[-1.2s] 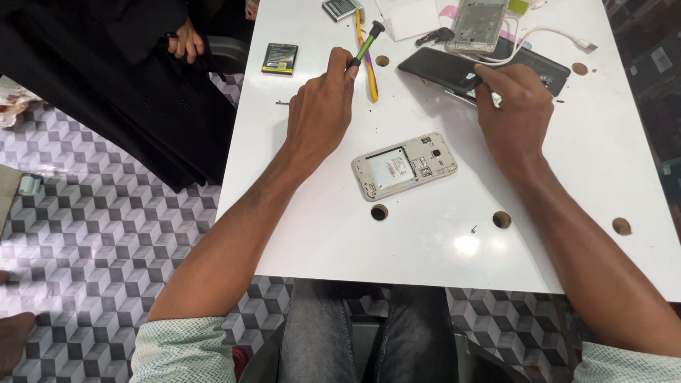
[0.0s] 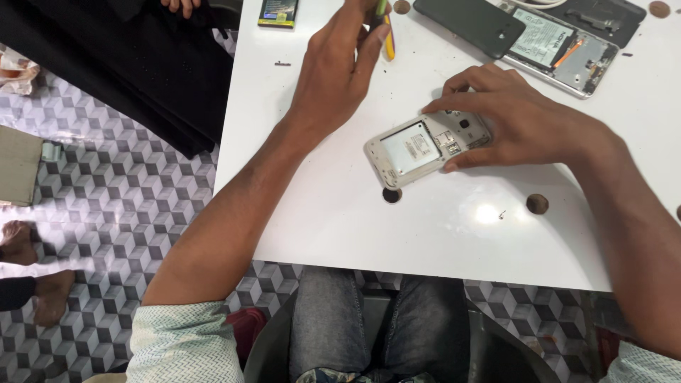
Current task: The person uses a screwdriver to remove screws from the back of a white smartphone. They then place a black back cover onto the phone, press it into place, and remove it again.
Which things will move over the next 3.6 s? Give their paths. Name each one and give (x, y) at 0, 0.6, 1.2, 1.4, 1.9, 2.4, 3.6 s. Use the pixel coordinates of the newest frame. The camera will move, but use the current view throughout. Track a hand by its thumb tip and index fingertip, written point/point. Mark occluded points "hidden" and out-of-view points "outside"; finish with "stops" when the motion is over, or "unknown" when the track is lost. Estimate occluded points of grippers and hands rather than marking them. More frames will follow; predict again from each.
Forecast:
white smartphone with exposed back: (428, 146) (429, 161) (437, 163) stops
green and black screwdriver: (380, 10) (376, 4) outside (368, 4) (364, 11) (373, 14) (366, 2)
left hand: (382, 26)/(383, 4) (375, 28)/(373, 27) (381, 28)/outside (378, 27)/outside (373, 27)/outside (377, 36)/outside (373, 37)/outside
right hand: (451, 176)/(432, 112) (457, 160)/(430, 126) (435, 121)/(426, 84) (435, 118)/(427, 83) (438, 100)/(436, 85) stops

